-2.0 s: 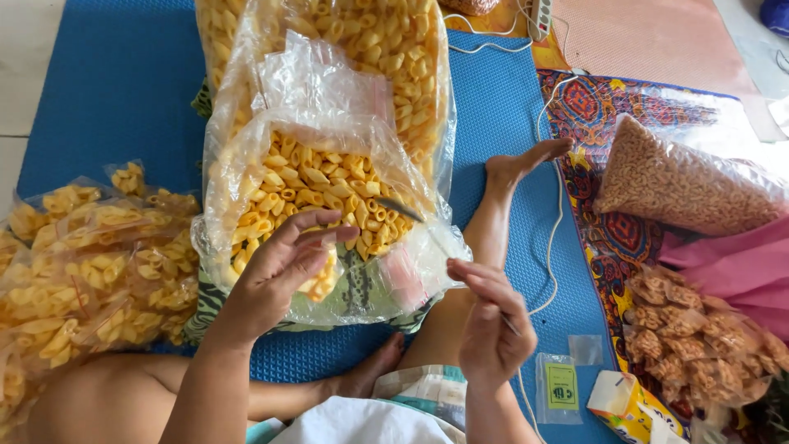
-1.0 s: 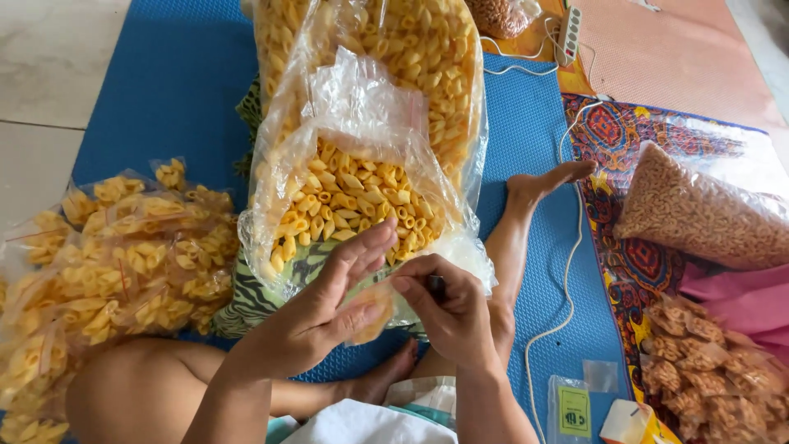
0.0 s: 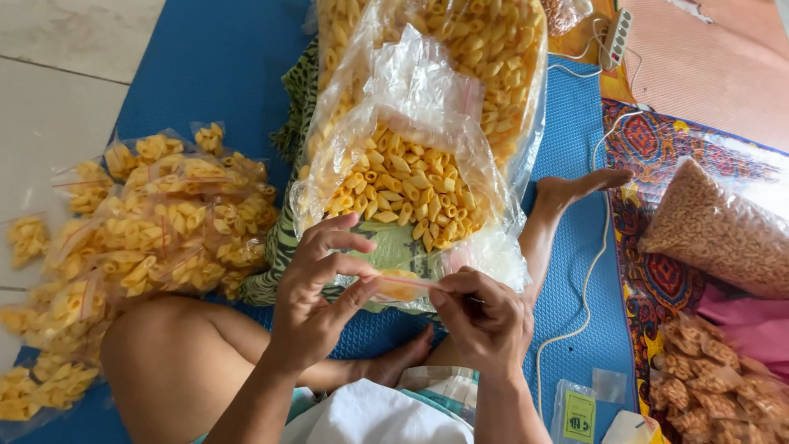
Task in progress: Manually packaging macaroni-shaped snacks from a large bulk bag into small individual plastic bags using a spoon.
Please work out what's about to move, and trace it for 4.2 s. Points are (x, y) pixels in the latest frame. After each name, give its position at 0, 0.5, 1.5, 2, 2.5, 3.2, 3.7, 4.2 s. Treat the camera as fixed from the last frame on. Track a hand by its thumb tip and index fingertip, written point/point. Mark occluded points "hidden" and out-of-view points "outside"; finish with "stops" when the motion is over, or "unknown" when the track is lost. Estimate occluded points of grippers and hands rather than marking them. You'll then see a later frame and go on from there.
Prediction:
metal spoon: (471, 305) (479, 304) (568, 180) (528, 143) (593, 209) (558, 340) (525, 322) (540, 333)
small zip bag of snacks: hidden hidden hidden (439, 90) (475, 171) (439, 298) (449, 311) (430, 313)
left hand: (381, 287)/(375, 287) (393, 298)/(386, 289) unknown
right hand: (436, 296)/(439, 291) (445, 294)/(448, 296) (480, 127)/(483, 110) (451, 101)/(451, 82) (493, 209)/(494, 204) (509, 319)/(510, 304) (462, 338)/(459, 327) (463, 353)/(461, 334)

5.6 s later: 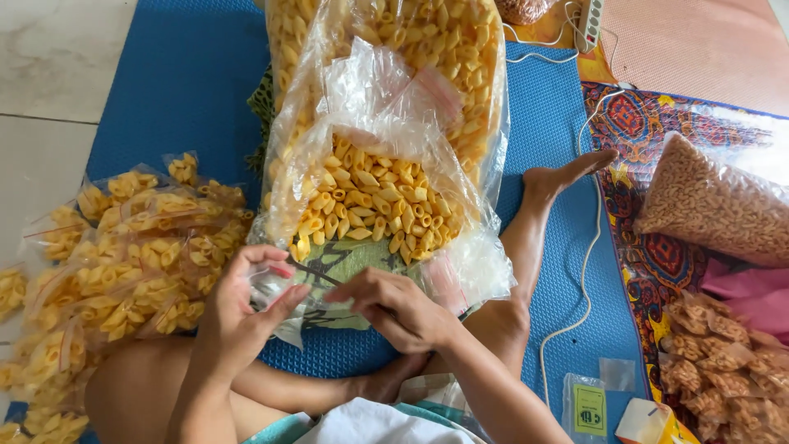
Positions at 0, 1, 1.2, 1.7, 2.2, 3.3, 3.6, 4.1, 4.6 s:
metal spoon: (318, 275) (377, 252) (387, 248) (470, 264) (407, 288) (391, 275) (401, 265) (413, 260) (410, 274)
small zip bag of snacks: (276, 300) (221, 338) (206, 349) (354, 310) (361, 260) (319, 261) (315, 260) (350, 244) (348, 242)
left hand: (305, 296)/(288, 257) (261, 344)/(232, 284) (246, 351)/(216, 292) (388, 299)/(376, 255) (388, 277)/(386, 220) (352, 260)/(327, 215) (349, 264)/(320, 215) (370, 266)/(355, 204) (384, 263)/(347, 205)
right hand: (363, 306)/(361, 312) (392, 292)/(386, 291) (440, 273)/(436, 270) (553, 362)/(523, 328) (450, 352)/(432, 331) (441, 273)/(424, 264) (466, 260)/(452, 251) (473, 279)/(450, 265) (467, 316)/(445, 302)

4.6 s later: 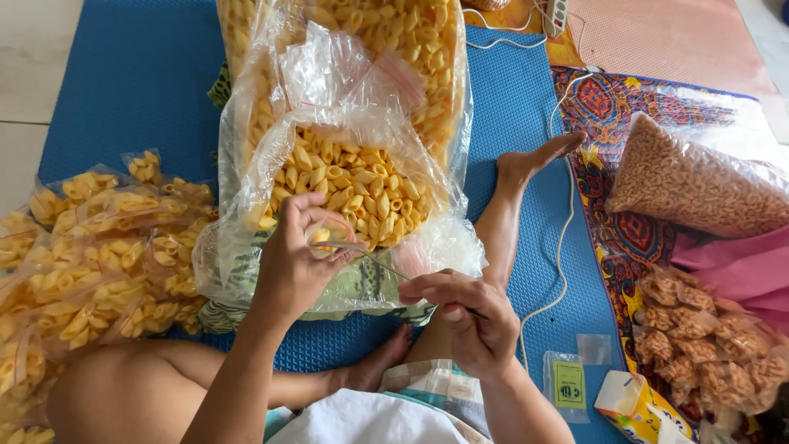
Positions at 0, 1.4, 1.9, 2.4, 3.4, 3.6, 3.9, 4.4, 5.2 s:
metal spoon: (388, 268) (431, 252) (379, 282) (433, 270) (437, 259) (392, 264) (373, 278) (414, 263) (422, 257)
small zip bag of snacks: (327, 239) (333, 249) (354, 254) (320, 249) (324, 255) (325, 257) (325, 252) (304, 251) (309, 256)
left hand: (364, 259)/(325, 202) (359, 260)/(348, 217) (364, 273)/(360, 226) (353, 265)/(330, 215) (354, 261)/(332, 218) (354, 267)/(338, 222) (351, 269)/(334, 222) (352, 264)/(313, 216) (348, 260)/(321, 221)
right hand: (447, 308)/(424, 295) (533, 249)/(495, 243) (397, 320)/(381, 302) (521, 277)/(498, 269) (531, 276)/(495, 267) (441, 296)/(420, 280) (415, 343)/(401, 323) (483, 265)/(455, 265) (492, 261)/(466, 261)

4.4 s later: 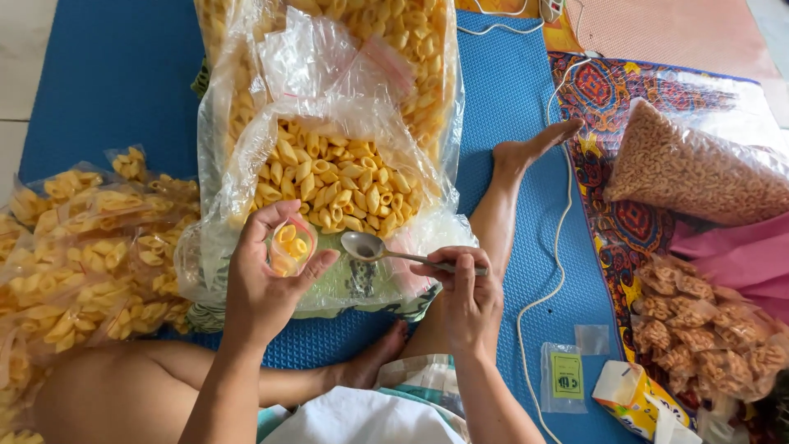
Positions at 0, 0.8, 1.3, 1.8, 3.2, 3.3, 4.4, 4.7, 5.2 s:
metal spoon: (404, 257) (412, 250) (378, 255) (403, 278) (382, 243) (383, 240) (392, 279) (409, 244) (356, 242)
small zip bag of snacks: (291, 245) (296, 250) (320, 248) (310, 255) (288, 258) (287, 256) (303, 250) (274, 247) (264, 252)
left hand: (339, 258)/(299, 209) (336, 254)/(307, 215) (352, 262)/(328, 226) (346, 267)/(324, 221) (321, 257)/(296, 228) (321, 254)/(294, 226) (338, 261)/(320, 222) (307, 254)/(289, 219) (302, 254)/(274, 217)
right hand: (474, 257)/(446, 257) (483, 253)/(457, 253) (422, 301)/(408, 280) (455, 349)/(437, 313) (430, 241)/(415, 233) (442, 238)/(428, 231) (440, 339)/(429, 309) (473, 285)/(466, 269) (395, 239)/(375, 232)

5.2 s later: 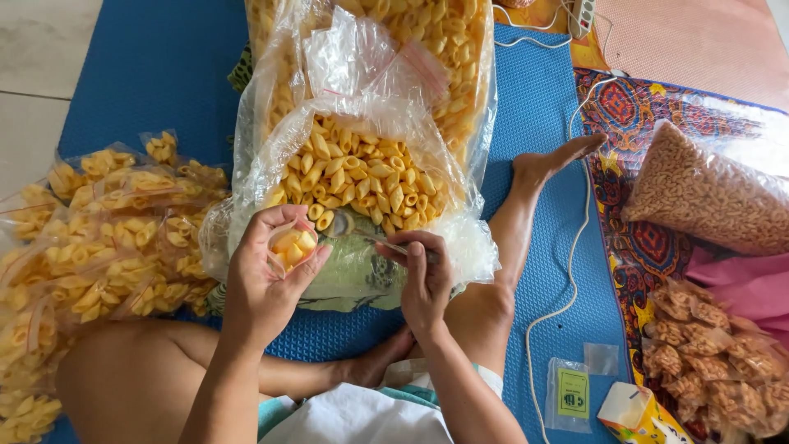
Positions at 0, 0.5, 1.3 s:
metal spoon: (382, 243) (428, 238) (454, 290)
small zip bag of snacks: (293, 247) (314, 242) (356, 244)
left hand: (331, 252)/(305, 212) (354, 254)/(326, 211) (377, 277)/(385, 226)
right hand: (422, 243)/(401, 235) (507, 255)/(485, 242) (530, 352)/(528, 323)

